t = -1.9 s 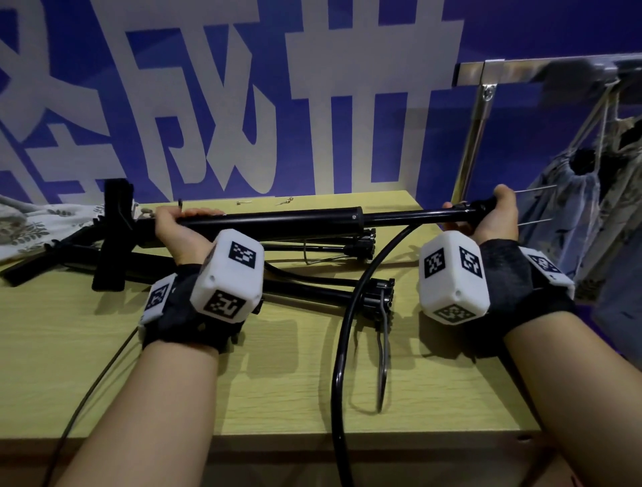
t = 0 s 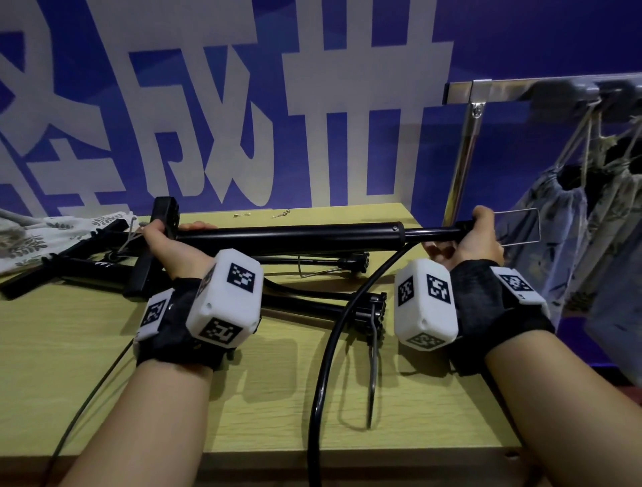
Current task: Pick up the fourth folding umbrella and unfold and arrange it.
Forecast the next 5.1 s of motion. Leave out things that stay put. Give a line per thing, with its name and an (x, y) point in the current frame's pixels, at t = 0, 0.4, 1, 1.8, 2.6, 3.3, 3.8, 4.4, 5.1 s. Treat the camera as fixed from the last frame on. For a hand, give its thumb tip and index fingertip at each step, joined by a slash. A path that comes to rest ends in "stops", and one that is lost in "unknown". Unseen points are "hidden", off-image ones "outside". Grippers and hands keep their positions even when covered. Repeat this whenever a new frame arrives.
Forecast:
black hand pump with T-handle and hose: (313, 238) (312, 234) (311, 231) (345, 227) (365, 208) (432, 194) (462, 181) (480, 189) (472, 198)
left hand: (165, 216)/(187, 228) (183, 213)/(198, 230) (197, 210)/(214, 221) (255, 200)/(259, 197) (260, 200)/(247, 180) (293, 191)/(306, 152) (293, 171)/(313, 136) (313, 181)/(313, 84) (290, 192)/(300, 152)
right hand: (466, 203)/(453, 222) (452, 207)/(434, 216) (434, 222)/(420, 219) (411, 210)/(404, 221) (390, 188)/(366, 201) (369, 156)/(372, 168) (386, 135)/(384, 158) (410, 136)/(406, 178) (385, 163)/(400, 196)

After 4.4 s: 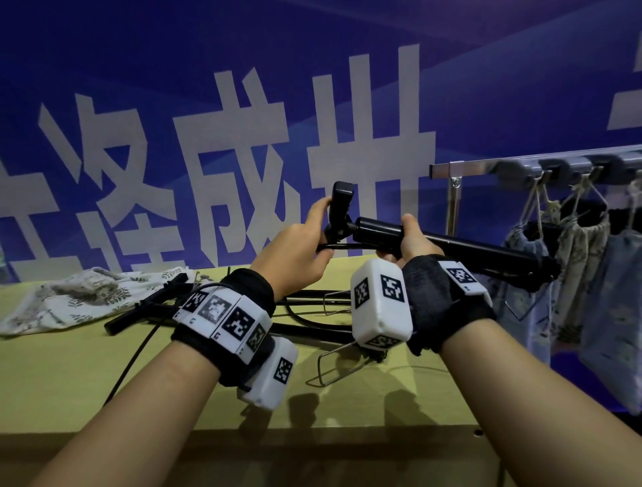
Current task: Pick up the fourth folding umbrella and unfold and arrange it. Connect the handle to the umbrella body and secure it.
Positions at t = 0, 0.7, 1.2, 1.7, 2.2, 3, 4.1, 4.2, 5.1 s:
black hand pump with T-handle and hose: (444, 248) (441, 253) (430, 254) (367, 263) (334, 284) (306, 293) (317, 286) (298, 284) (314, 269)
small metal inflation needle: hidden hidden hidden hidden (270, 257) (271, 266) (255, 226) (256, 230) (251, 269)
left hand: (333, 247)/(331, 191) (318, 253)/(324, 227) (314, 250)/(317, 224) (292, 258)/(284, 263) (259, 273)/(245, 280) (260, 285)/(255, 289) (241, 280)/(224, 285) (220, 288)/(212, 287) (213, 282)/(216, 277)
right hand: (396, 214)/(399, 239) (382, 231)/(393, 253) (379, 235)/(388, 252) (374, 267)/(374, 266) (355, 235)/(357, 231) (272, 269)/(282, 261) (256, 218)/(256, 224) (259, 222)/(258, 230) (261, 263)/(253, 269)

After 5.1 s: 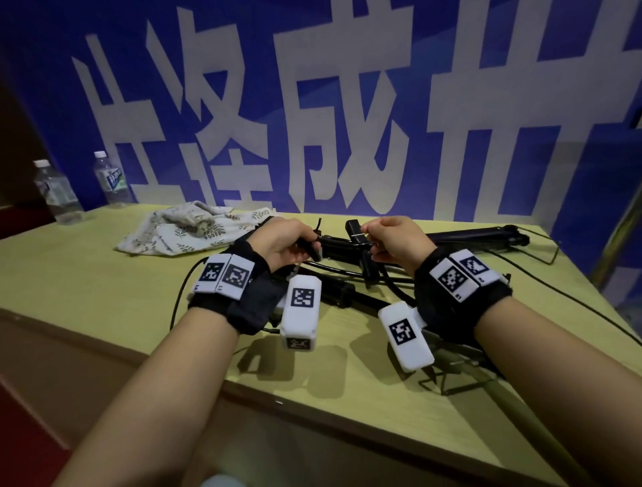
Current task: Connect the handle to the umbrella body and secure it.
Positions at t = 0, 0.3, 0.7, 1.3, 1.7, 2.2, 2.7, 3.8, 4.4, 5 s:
black hand pump with T-handle and hose: (433, 241) (439, 244) (407, 259) (408, 257) (400, 255) (399, 257) (472, 251) (453, 244) (440, 243) (472, 216)
small metal inflation needle: (361, 233) (357, 249) (393, 255) (403, 265) (394, 275) (392, 281) hidden hidden hidden hidden
left hand: (312, 238)/(316, 233) (329, 258)/(329, 259) (379, 280)/(375, 271) (388, 262)/(391, 254) (393, 266)/(392, 253) (394, 265)/(393, 254) (397, 264)/(399, 255) (365, 252)/(360, 246) (363, 251)/(352, 226) (335, 230)/(354, 222)
right hand: (368, 224)/(358, 230) (371, 238)/(360, 243) (402, 227)/(394, 234) (407, 247)/(412, 254) (387, 265)/(398, 271) (384, 269)/(396, 274) (389, 288)/(394, 287) (479, 204)/(477, 204) (429, 240)/(444, 230) (461, 201)/(465, 206)

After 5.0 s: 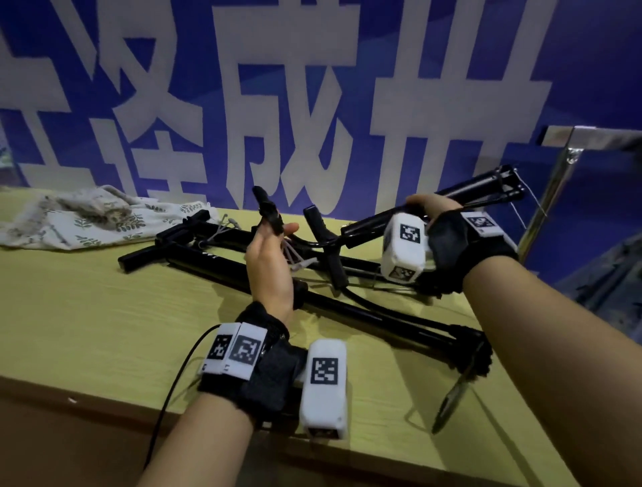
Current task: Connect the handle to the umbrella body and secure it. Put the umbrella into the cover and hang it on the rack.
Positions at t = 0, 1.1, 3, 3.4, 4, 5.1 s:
black hand pump with T-handle and hose: (411, 213) (501, 259) hidden (343, 226) (369, 223) outside
white leaf-print drawstring bag: (115, 221) (115, 221) (115, 221) (144, 211) (208, 191) (267, 254)
left hand: (274, 221)/(294, 213) (413, 247)/(445, 228) (136, 251)/(137, 245) unknown
right hand: (401, 200)/(404, 206) (434, 231)/(449, 251) unknown

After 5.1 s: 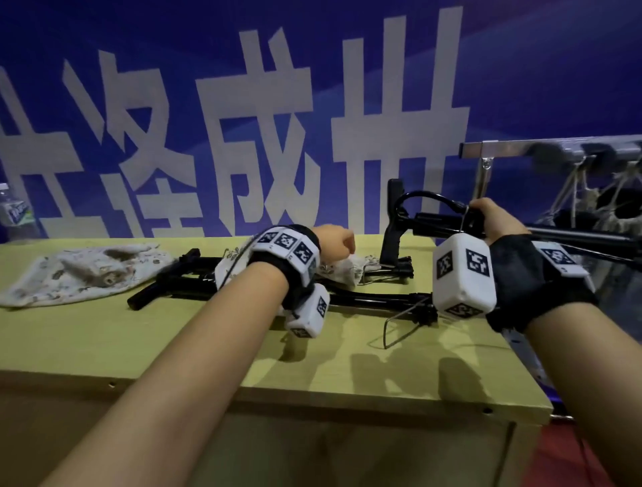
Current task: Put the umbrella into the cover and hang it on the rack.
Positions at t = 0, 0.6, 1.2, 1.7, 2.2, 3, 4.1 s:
black hand pump with T-handle and hose: (527, 235) (527, 245) (493, 224) (502, 219) (520, 222) (481, 228) (433, 129)
white leaf-print drawstring bag: (246, 263) (251, 265) (289, 298) (299, 307) (314, 299) (333, 292) (369, 276)
left hand: (342, 250)/(350, 250) (331, 256)/(329, 254) (345, 182)/(356, 163) (341, 196)/(341, 203) (404, 210)/(435, 194) (418, 227)/(470, 149) (450, 150)/(424, 157)
right hand: (464, 204)/(464, 216) (464, 210)/(467, 224) (433, 183)/(440, 209) (432, 187)/(438, 205) (439, 186)/(475, 225) (416, 225)/(434, 226) (470, 192)/(469, 195)

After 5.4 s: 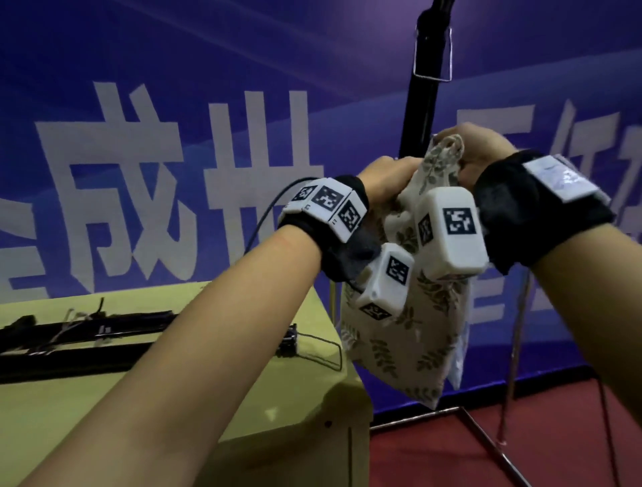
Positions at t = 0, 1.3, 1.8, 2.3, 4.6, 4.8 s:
black hand pump with T-handle and hose: (415, 146) (444, 293) (432, 330) (425, 336) (437, 353) (400, 334)
white leaf-print drawstring bag: (416, 301) (432, 360) (430, 389) (432, 402) (421, 398) (428, 396)
left hand: (421, 164)/(410, 182) (392, 297)/(395, 302) (388, 327)/(390, 326) (398, 325)/(405, 325) (365, 293)/(367, 291) (379, 302)/(382, 303)
right hand: (435, 142)/(432, 146) (428, 293)/(439, 294) (422, 328)/(425, 320) (418, 340)/(422, 338) (465, 356)/(467, 356) (479, 350)/(480, 359)

